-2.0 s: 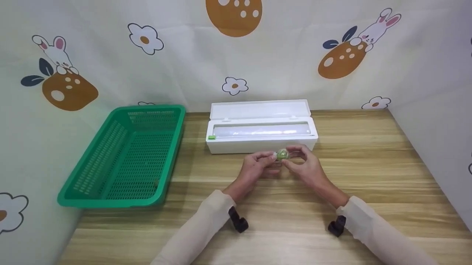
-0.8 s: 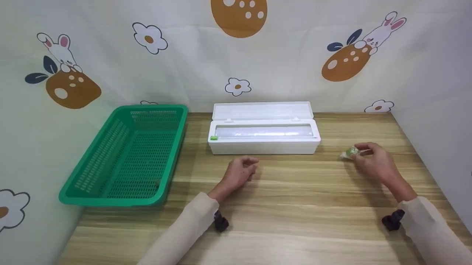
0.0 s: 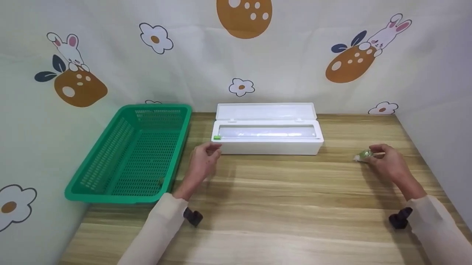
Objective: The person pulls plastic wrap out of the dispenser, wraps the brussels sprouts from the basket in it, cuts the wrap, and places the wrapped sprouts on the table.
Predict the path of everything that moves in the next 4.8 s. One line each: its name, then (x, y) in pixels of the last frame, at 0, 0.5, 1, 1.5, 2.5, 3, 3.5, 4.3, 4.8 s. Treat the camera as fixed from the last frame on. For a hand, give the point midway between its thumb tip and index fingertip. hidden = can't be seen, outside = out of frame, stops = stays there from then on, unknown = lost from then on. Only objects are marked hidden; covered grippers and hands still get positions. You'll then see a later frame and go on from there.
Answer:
clear plastic wrap sheet: hidden hidden hidden (268, 135) (264, 132) (265, 128) (265, 126) (265, 119) (265, 115)
left hand: (218, 149) (218, 136) (221, 133) (224, 136) (223, 125) (222, 122) (221, 120) (219, 110) (217, 99)
right hand: (365, 155) (360, 147) (326, 137) (306, 134) (299, 138) (303, 130) (303, 127) (310, 112) (314, 102)

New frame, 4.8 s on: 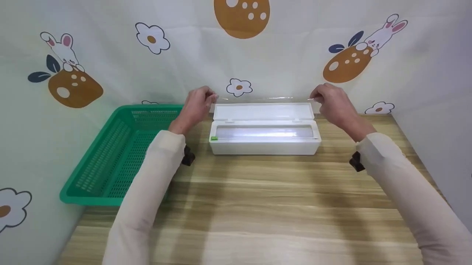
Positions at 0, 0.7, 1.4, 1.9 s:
clear plastic wrap sheet: (263, 115) (266, 101) (268, 88) (268, 78)
left hand: (214, 99) (212, 74) (209, 48) (205, 31)
right hand: (312, 102) (321, 76) (335, 51) (340, 31)

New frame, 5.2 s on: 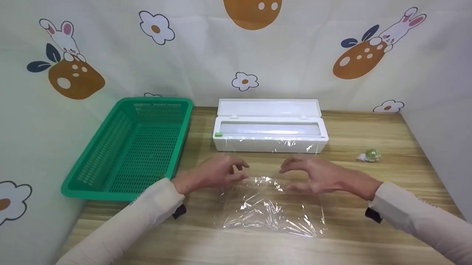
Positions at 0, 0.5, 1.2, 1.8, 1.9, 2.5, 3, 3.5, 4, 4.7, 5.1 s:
brussels sprout: (162, 177) (162, 177) (162, 177) (162, 177) (162, 175) (163, 160) (164, 148) (170, 121) (202, 122) (244, 166) (263, 191)
left hand: (245, 175) (217, 136) (162, 139) (164, 168) (163, 172) (162, 178) (165, 152) (169, 125) (201, 127) (244, 169) (263, 196)
right hand: (281, 184) (268, 165) (272, 151) (307, 138) (311, 141) (312, 150) (313, 149) (310, 152) (310, 157) (308, 171) (307, 173)

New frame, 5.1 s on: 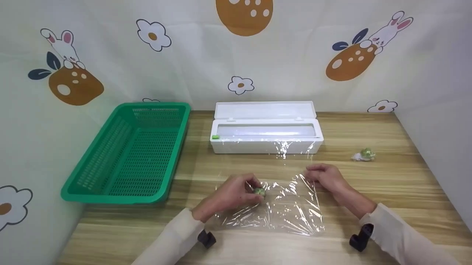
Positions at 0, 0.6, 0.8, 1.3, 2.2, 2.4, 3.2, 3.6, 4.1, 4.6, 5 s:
brussels sprout: (260, 192) (264, 210) (265, 212) (263, 217) (263, 216) (263, 215) (264, 211) (265, 206) stops
clear plastic wrap sheet: (268, 188) (269, 187) (268, 187) (267, 186) (266, 182) (266, 181) (266, 178) (266, 176) stops
left hand: (259, 197) (265, 216) (265, 217) (259, 221) (257, 217) (256, 218) (258, 217) (257, 210) (246, 206) (247, 198) (242, 200)
right hand: (303, 173) (306, 169) (310, 165) (269, 215) (259, 219) (260, 218) (260, 215) (262, 209) (263, 203) stops

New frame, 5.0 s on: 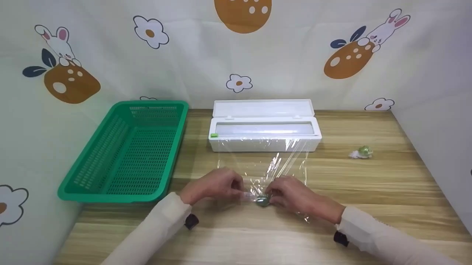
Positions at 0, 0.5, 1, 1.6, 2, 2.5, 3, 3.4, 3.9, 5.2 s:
brussels sprout: (263, 201) (262, 199) (264, 197) (266, 191) (264, 189) (265, 182) (264, 178) (265, 176) (264, 174) (262, 162)
clear plastic wrap sheet: (263, 171) (263, 168) (264, 168) (264, 166) (264, 164) (265, 161) (265, 159) (265, 159) (264, 157) (263, 153)
left hand: (241, 198) (255, 190) (259, 202) (259, 194) (258, 191) (258, 184) (258, 178) (256, 178) (254, 176) (255, 167)
right hand: (263, 201) (260, 197) (263, 201) (262, 196) (265, 189) (270, 184) (267, 187) (265, 184) (267, 175) (264, 163)

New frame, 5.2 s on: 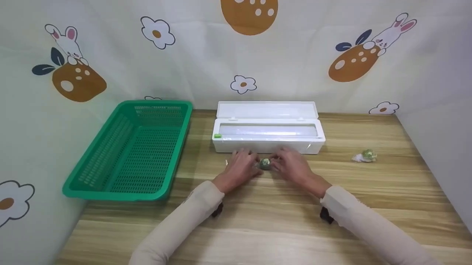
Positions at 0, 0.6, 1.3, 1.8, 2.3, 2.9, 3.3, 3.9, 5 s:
clear plastic wrap sheet: (266, 155) (267, 154) (260, 157) (259, 159) (251, 160) stops
left hand: (258, 168) (256, 164) (243, 163) (237, 166) (223, 149) (221, 135) (218, 135) (223, 134) (223, 135)
right hand: (267, 164) (266, 165) (267, 161) (271, 162) (260, 148) (232, 133) (228, 132) (216, 136) (222, 138)

